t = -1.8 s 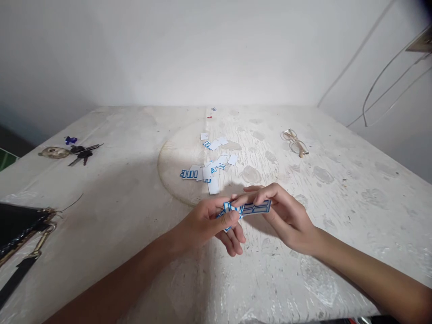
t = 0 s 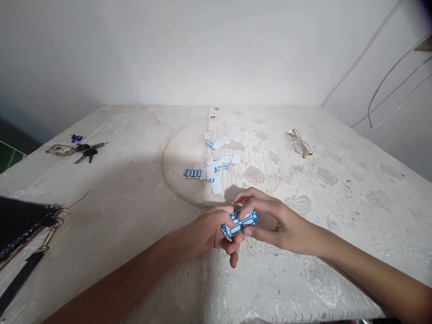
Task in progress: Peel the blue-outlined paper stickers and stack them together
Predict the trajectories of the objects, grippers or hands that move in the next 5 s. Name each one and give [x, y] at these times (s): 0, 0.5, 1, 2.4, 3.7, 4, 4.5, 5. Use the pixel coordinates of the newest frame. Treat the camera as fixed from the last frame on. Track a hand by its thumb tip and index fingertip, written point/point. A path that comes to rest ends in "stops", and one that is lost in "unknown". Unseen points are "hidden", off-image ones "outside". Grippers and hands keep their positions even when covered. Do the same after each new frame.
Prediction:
stack of blue-outlined stickers: [238, 226] [236, 220] [233, 220] [233, 221] [230, 220] [234, 220] [233, 226] [234, 219]
blue and white sticker piece: [214, 145] [214, 145] [214, 145] [214, 145] [216, 123] [250, 195] [244, 213] [253, 193]
left hand: [238, 224]/[246, 226] [237, 224]/[248, 224] [235, 201]/[242, 221] [233, 204]/[244, 217] [230, 202]/[242, 214] [233, 202]/[247, 210] [241, 213]/[249, 213] [237, 215]/[245, 214]
right hand: [247, 232]/[238, 221] [244, 224]/[235, 206] [245, 216]/[238, 204] [246, 175]/[239, 172] [214, 126]/[213, 126] [246, 189]/[259, 192] [237, 221]/[243, 216] [256, 197]/[247, 186]

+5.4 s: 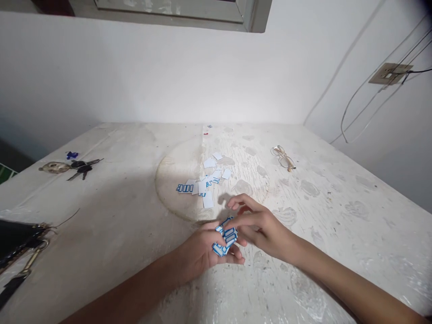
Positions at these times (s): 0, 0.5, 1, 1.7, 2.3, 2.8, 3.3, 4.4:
blue-outlined sticker strip: [185, 188] [185, 188] [185, 188] [185, 188] [185, 188] [181, 187] [189, 177] hidden
left hand: [229, 242]/[240, 232] [234, 248]/[245, 237] [226, 246]/[239, 228] [229, 229]/[237, 228] [229, 233]/[233, 230] [228, 243]/[226, 240] [225, 237]/[224, 231] unknown
right hand: [242, 224]/[223, 233] [236, 236]/[219, 231] [232, 218]/[240, 224] [229, 222]/[232, 226] [232, 199]/[223, 195] [183, 194]/[180, 190] [185, 177]/[180, 171] [221, 216]/[217, 216]

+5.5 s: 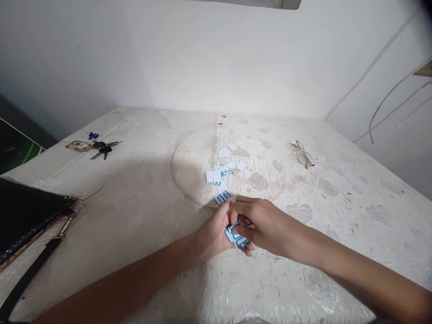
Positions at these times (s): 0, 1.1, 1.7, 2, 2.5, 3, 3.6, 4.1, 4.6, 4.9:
stack of blue-outlined stickers: [238, 234] [252, 251] [238, 222] [230, 212] [202, 186] [202, 186] [206, 187] [223, 200] [224, 205] [207, 191]
long white-backed sticker piece: [225, 191] [225, 191] [225, 191] [226, 194] [227, 197] [223, 190] [249, 175] hidden hidden hidden
left hand: [234, 196]/[250, 219] [255, 252]/[257, 251] [236, 205]/[245, 215] [232, 197]/[237, 200] [207, 180]/[207, 185] [206, 180]/[206, 183] [210, 183]/[209, 183] [227, 191]/[223, 197] [228, 196]/[231, 193] [212, 194]/[214, 184]
right hand: [241, 227]/[238, 231] [229, 205]/[217, 198] [242, 186]/[232, 190] [242, 207]/[224, 219] [226, 213]/[218, 188] [230, 203]/[220, 201] [244, 183]/[238, 169] [231, 207]/[215, 202] [240, 198]/[220, 200] [237, 193]/[223, 185]

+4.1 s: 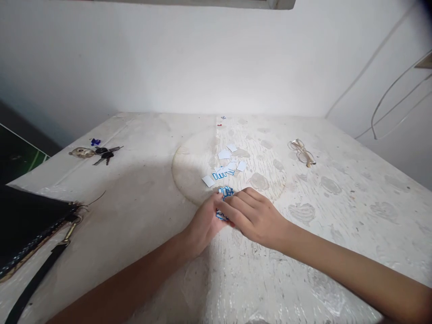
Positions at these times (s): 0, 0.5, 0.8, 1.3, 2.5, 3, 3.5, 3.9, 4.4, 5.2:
stack of blue-outlined stickers: [224, 202] [225, 207] [208, 193] [207, 188] [227, 202] [227, 203] [221, 201] [177, 169] [197, 179] [209, 190]
white-backed sticker piece: [208, 181] [208, 181] [208, 181] [208, 181] [208, 181] [208, 181] [208, 181] [209, 194] [210, 208] hidden
left hand: [227, 193]/[223, 199] [228, 198]/[232, 195] [212, 196]/[214, 187] [214, 193]/[216, 182] [234, 210]/[243, 193] [233, 209]/[238, 193] [220, 192]/[222, 188] [181, 171]/[181, 162] [201, 181]/[201, 173] [214, 188]/[215, 182]
right hand: [232, 209]/[215, 205] [241, 200]/[220, 202] [237, 194]/[224, 187] [237, 203]/[228, 206] [243, 201]/[238, 203] [248, 186]/[245, 190] [237, 205]/[228, 208] [208, 199]/[200, 187] [220, 207]/[207, 201] [217, 184]/[214, 183]

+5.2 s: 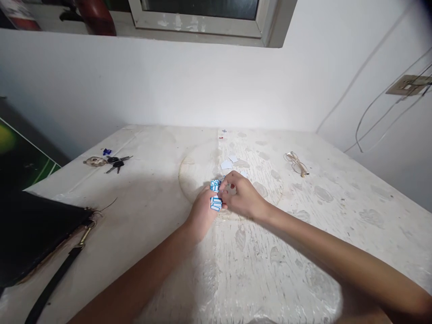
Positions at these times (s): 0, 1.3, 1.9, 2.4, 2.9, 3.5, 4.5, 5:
blue-outlined sticker strip: hidden [223, 205] [229, 191] [231, 187] [229, 192] [227, 199] hidden hidden
right hand: [223, 191]/[220, 190] [229, 197]/[223, 203] [232, 206]/[224, 206] [238, 207]/[226, 206] [234, 214]/[219, 219] [230, 205]/[229, 185] [242, 180]/[236, 175] [229, 204]/[220, 189]

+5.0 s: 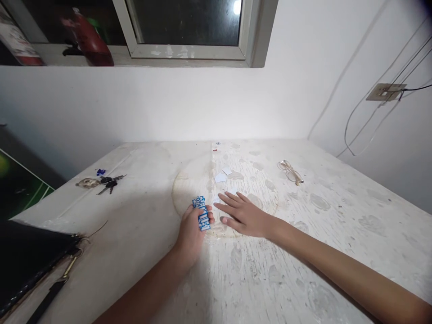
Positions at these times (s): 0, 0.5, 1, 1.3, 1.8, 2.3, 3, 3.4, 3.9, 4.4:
stack of blue-outlined stickers: [201, 213] [190, 205] [193, 207] [201, 212] [217, 236] [187, 202] [215, 224] [201, 212] [195, 209] [195, 208]
left hand: [207, 211]/[205, 207] [195, 204]/[194, 200] [196, 207]/[195, 201] [207, 211]/[206, 205] [225, 213]/[229, 222] [187, 192]/[188, 194] [216, 204]/[224, 212] [206, 204]/[203, 205] [198, 201]/[196, 200] [198, 200]/[194, 200]
right hand: [224, 221]/[215, 205] [227, 208]/[223, 194] [235, 201]/[229, 197] [238, 194]/[236, 193] [223, 226]/[218, 223] [213, 238]/[201, 226] [212, 224]/[224, 220] [228, 181]/[227, 176] [219, 184]/[217, 174] [218, 177]/[219, 174]

